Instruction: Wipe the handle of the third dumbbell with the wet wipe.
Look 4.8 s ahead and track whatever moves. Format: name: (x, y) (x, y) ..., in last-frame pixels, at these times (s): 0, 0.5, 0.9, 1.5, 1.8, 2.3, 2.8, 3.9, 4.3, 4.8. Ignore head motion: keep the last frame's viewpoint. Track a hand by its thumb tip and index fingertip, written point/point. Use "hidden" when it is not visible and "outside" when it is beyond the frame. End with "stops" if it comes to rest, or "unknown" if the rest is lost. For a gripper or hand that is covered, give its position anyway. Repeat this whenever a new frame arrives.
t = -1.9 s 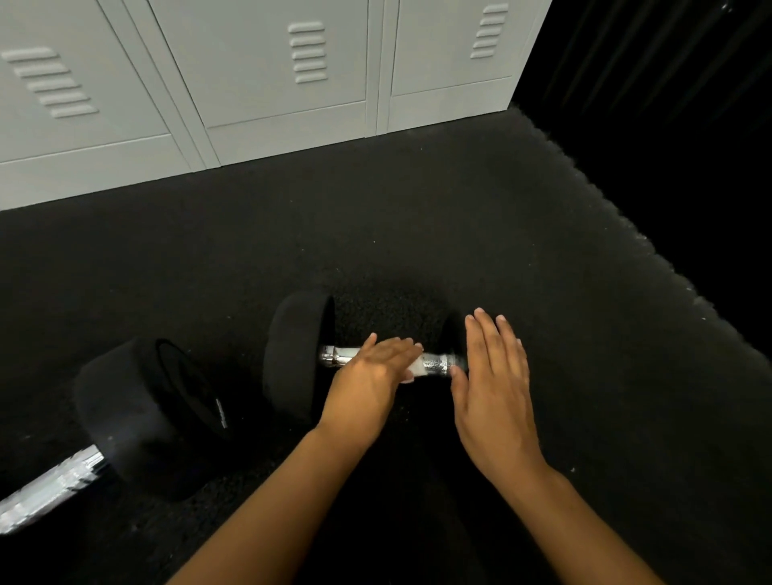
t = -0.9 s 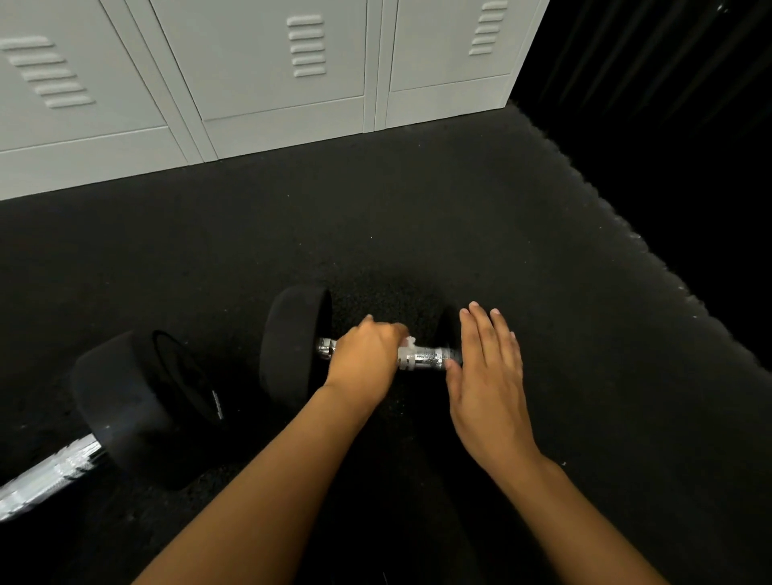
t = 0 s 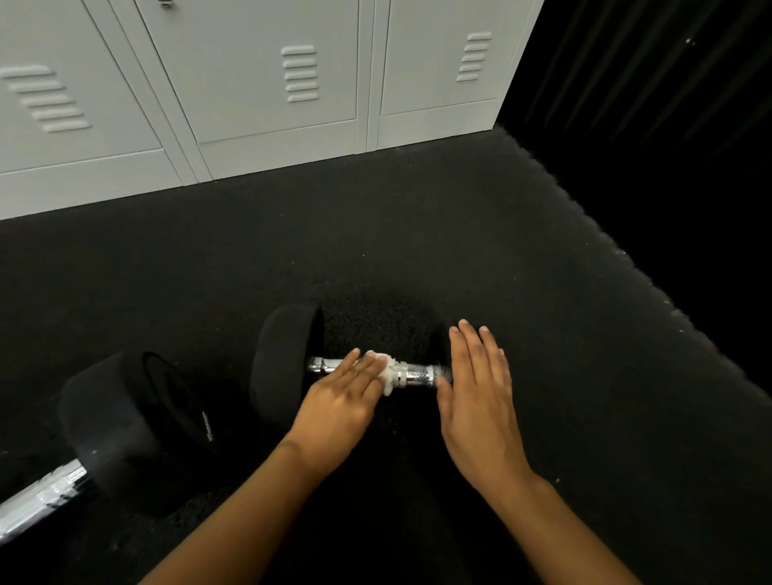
white wet wipe: (382, 370) (376, 371) (414, 376) (394, 367) (400, 371) (401, 372) (427, 366) (427, 369) (426, 371) (433, 371)
left hand: (371, 387)/(385, 375) (362, 390)/(373, 374) (412, 372)/(425, 356) (389, 356)/(395, 348) (393, 389)/(404, 373) (388, 383)/(400, 373) (422, 353)/(427, 356) (423, 383)/(432, 368) (419, 385)/(433, 372) (430, 375)/(433, 369)

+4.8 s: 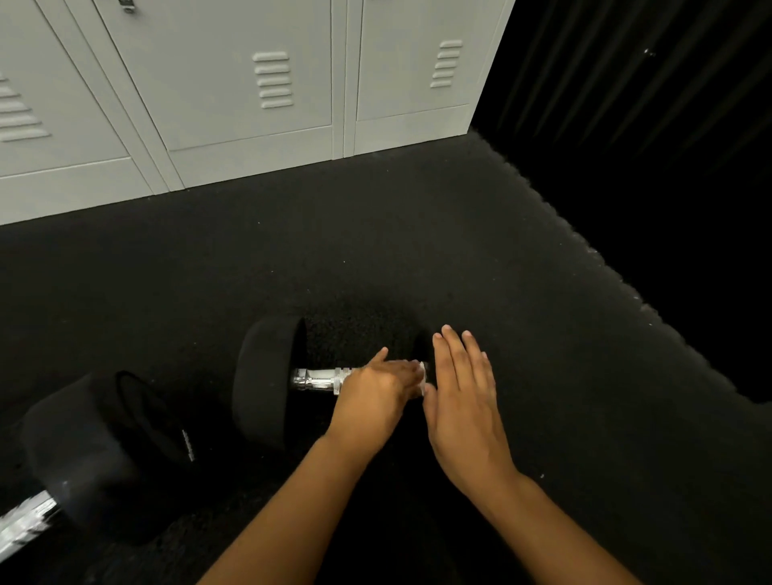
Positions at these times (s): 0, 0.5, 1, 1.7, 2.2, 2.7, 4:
white wet wipe: (419, 375) (381, 382) (385, 358) (411, 368) (408, 368) (362, 373) (327, 380)
left hand: (415, 380)/(418, 373) (374, 391)/(386, 370) (342, 412)/(335, 367) (300, 419)/(281, 342) stops
right hand: (430, 380)/(440, 336) (414, 376)/(408, 336) (377, 372)/(372, 362) (395, 391)/(397, 364) (400, 417)/(401, 393) (368, 383)/(356, 372) (328, 402)/(325, 377)

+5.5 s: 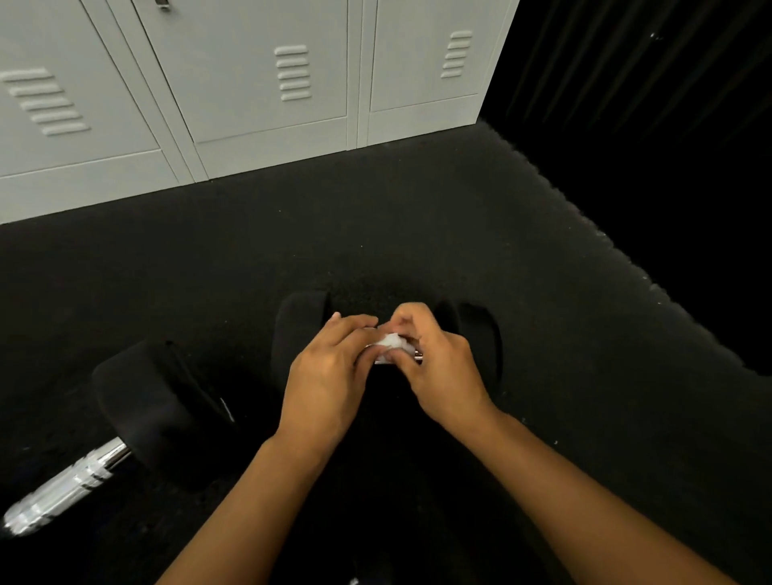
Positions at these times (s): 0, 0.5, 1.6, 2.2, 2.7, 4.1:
white wet wipe: (391, 345) (403, 352) (435, 340) (438, 341) (398, 350) hidden
left hand: (375, 348)/(380, 331) (385, 374)/(407, 344) (433, 331)/(430, 340) (436, 331)/(429, 338) (387, 357)/(395, 355) unknown
right hand: (389, 352)/(385, 321) (459, 333)/(465, 298) (460, 331)/(460, 304) (462, 328)/(458, 302) (457, 328)/(455, 298) unknown

